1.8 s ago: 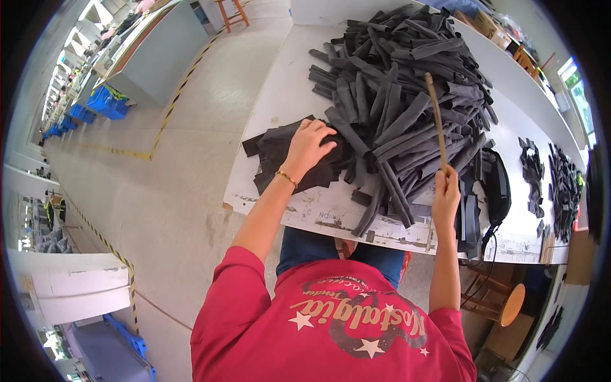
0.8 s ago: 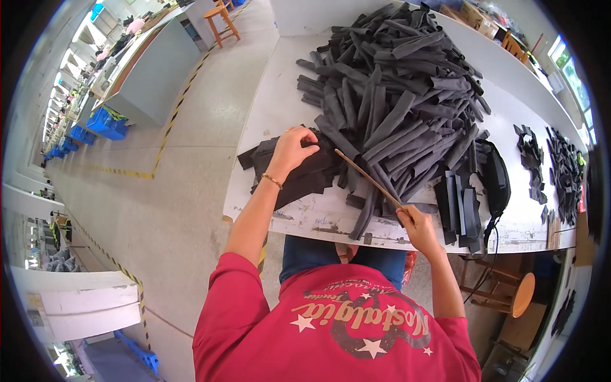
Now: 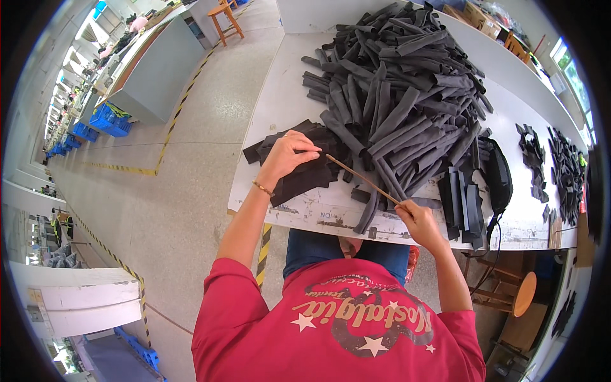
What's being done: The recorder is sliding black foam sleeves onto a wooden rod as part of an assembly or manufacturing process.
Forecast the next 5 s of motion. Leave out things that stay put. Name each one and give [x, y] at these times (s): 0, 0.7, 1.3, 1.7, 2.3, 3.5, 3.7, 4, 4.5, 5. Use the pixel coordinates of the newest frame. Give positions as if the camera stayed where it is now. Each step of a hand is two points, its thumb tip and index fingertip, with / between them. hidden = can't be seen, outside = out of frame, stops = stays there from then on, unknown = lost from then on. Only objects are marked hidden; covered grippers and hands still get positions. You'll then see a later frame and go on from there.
wooden rod: [364, 179] [325, 186] [343, 213] [340, 207] [352, 213] [366, 257] [358, 215] [346, 136] [386, 104] [372, 119]
black sleeve: [296, 157] [323, 188] [328, 191] [319, 178] [328, 173] [302, 189] [313, 176] [345, 180] [374, 181] [361, 191]
left hand: [316, 157]/[318, 151] [314, 168]/[310, 157] [320, 162]/[325, 164] [281, 141]/[296, 140] [316, 151]/[328, 155] [276, 150]/[288, 153] [281, 149]/[291, 153] [312, 159]/[321, 164] [374, 211]/[376, 211] [356, 156]/[360, 157]
right hand: [401, 211]/[401, 208] [357, 217]/[352, 208] [362, 247]/[363, 249] [368, 252]/[368, 260] [379, 261]/[379, 270] [386, 276]/[390, 277] [390, 259]/[392, 263] [355, 191]/[359, 190] [384, 160]/[384, 169] [369, 179]/[373, 184]

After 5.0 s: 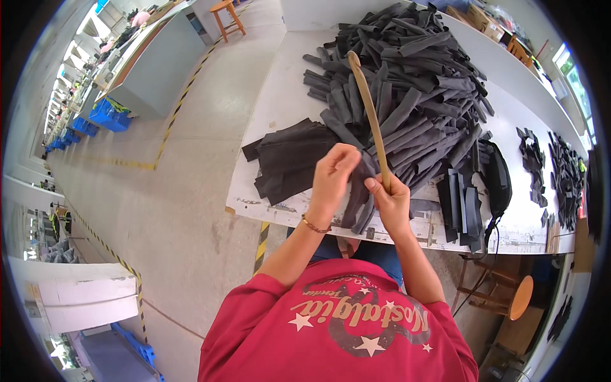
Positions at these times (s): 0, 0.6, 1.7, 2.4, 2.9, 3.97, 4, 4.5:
wooden rod: [373, 119] [402, 105] [414, 100] [361, 168] [321, 185] [345, 210] [347, 207] [366, 248]
black sleeve: hidden hidden hidden [295, 159] [319, 184] [319, 174] [323, 171] [310, 190]
left hand: [357, 156]/[360, 157] [357, 163]/[361, 168] [322, 156]/[321, 148] [316, 159]/[314, 154] [303, 161]/[304, 152] [258, 153]/[273, 148] [266, 157]/[280, 153] [274, 146]/[282, 147]
right hand: [368, 180]/[372, 185] [382, 163]/[378, 167] [433, 146]/[428, 141] [410, 189]/[404, 179] [354, 210]/[352, 206] [376, 252]/[373, 253] [376, 250]/[373, 250] [395, 274]/[395, 275]

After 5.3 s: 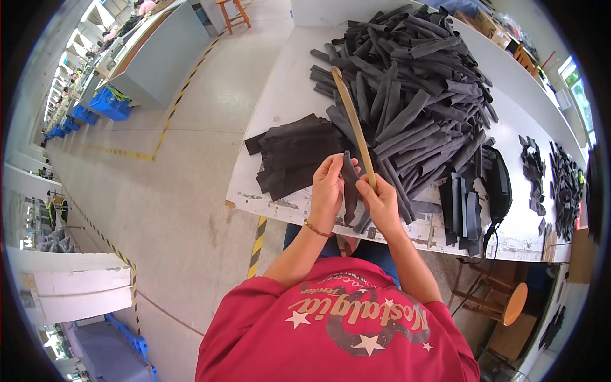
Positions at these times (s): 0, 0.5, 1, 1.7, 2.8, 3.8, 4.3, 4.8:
wooden rod: [356, 126] [375, 117] [385, 113] [352, 134] [381, 126] [385, 143] [376, 165] [336, 172]
black sleeve: [349, 186] [356, 180] [351, 189] [357, 193] [359, 207] [428, 87] stops
black sleeve: hidden hidden hidden hidden hidden [310, 141] [313, 152] [335, 171]
left hand: [340, 156]/[348, 157] [352, 158]/[352, 169] [357, 177]/[355, 175] [339, 156]/[346, 163] [363, 197]/[366, 208] [326, 138]/[324, 132] [329, 150]/[328, 146] [319, 153]/[312, 137]
right hand: [361, 183]/[360, 187] [368, 175]/[369, 172] [381, 166]/[379, 165] [360, 189]/[361, 191] [375, 179]/[374, 183] [425, 174]/[422, 167] [420, 187]/[416, 177] [365, 206]/[359, 199]

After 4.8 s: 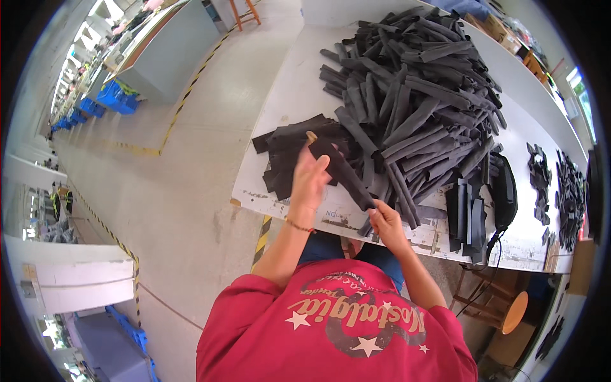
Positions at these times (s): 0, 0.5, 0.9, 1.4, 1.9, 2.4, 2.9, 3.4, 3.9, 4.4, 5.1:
wooden rod: [345, 174] [343, 192] [346, 205] [353, 201] [398, 179] [327, 182] [403, 124] [396, 141] [414, 123] [465, 62] [388, 174]
black sleeve: [344, 174] [339, 185] [341, 188] [330, 158] [317, 154] [344, 201] [385, 205] [379, 197] [385, 208] [454, 66] [455, 64]
left hand: [329, 155]/[322, 139] [325, 156]/[332, 164] [324, 146]/[333, 160] [292, 156]/[309, 155] [300, 125]/[305, 134] [319, 146]/[326, 154] [384, 189]/[386, 188] [372, 173]/[376, 180] [385, 212]/[385, 213] [343, 160]/[341, 154] [330, 160]/[327, 154]
right hand: [372, 209]/[366, 202] [359, 232]/[356, 233] [361, 241]/[358, 246] [378, 248]/[374, 254] [393, 238]/[394, 233] [361, 229]/[362, 231] [396, 194]/[397, 193] [386, 201]/[389, 204] [405, 179]/[406, 185] [468, 107]/[465, 101] [429, 199]/[427, 190]

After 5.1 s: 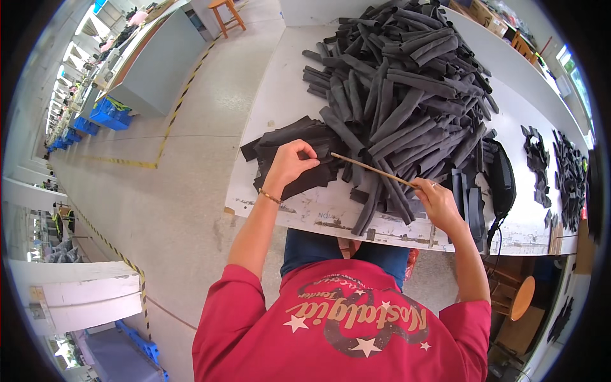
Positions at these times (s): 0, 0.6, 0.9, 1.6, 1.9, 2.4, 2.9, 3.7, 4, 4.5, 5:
wooden rod: [375, 170] [326, 181] [322, 185] [347, 204] [351, 238] [333, 177] [410, 110] [381, 156] [367, 166] [355, 174] [323, 174]
black sleeve: [301, 159] [320, 184] [314, 187] [320, 168] [303, 189] [336, 216] [376, 193] [435, 73] stops
black sleeve: hidden hidden hidden hidden hidden hidden hidden [304, 150] [297, 154] [319, 163] [324, 178]
left hand: [316, 162]/[312, 156] [305, 159]/[302, 152] [305, 161]/[313, 159] [273, 167]/[285, 165] [285, 142]/[294, 146] [311, 156]/[318, 164] [374, 219]/[374, 233] [315, 148]/[312, 146] [310, 152]/[307, 150] [341, 171]/[340, 166] [313, 168]/[319, 165]
right hand: [420, 192]/[417, 183] [363, 210]/[358, 204] [350, 222]/[351, 225] [379, 249]/[377, 256] [381, 268]/[380, 272] [356, 226]/[355, 216] [397, 172]/[397, 175] [419, 185]/[416, 176] [412, 193]/[408, 183] [392, 195]/[386, 181] [349, 211]/[346, 203]

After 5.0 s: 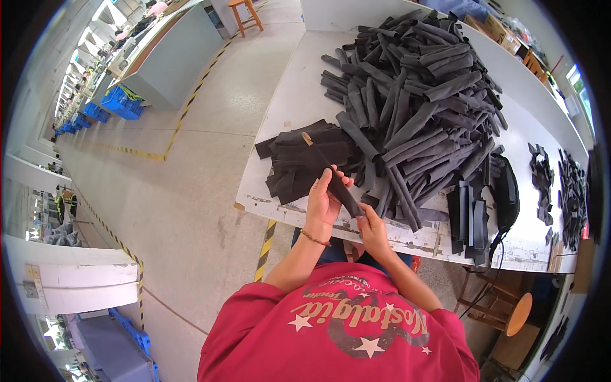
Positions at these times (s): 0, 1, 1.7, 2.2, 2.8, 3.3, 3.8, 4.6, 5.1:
wooden rod: [335, 178] [346, 216] [357, 153] [408, 98] [470, 55] [385, 176] [351, 173] [343, 208] [352, 220]
black sleeve: [336, 181] [325, 181] [348, 204] [390, 192] [484, 96] hidden hidden hidden hidden
black sleeve: hidden hidden hidden hidden hidden [315, 153] [349, 171] [333, 190] [332, 191]
left hand: [326, 170]/[333, 168] [311, 163]/[327, 169] [318, 165]/[323, 171] [382, 221]/[382, 232] [335, 151]/[335, 144] [328, 150]/[328, 146] [335, 167]/[325, 159] [324, 159]/[328, 163] [322, 165]/[330, 168]
right hand: [358, 216]/[355, 207] [369, 251]/[367, 255] [363, 212]/[363, 208] [400, 162]/[401, 174] [473, 99]/[474, 94] [424, 200]/[422, 192] [380, 207]/[376, 198] [363, 245]/[363, 248] [376, 257]/[376, 263]

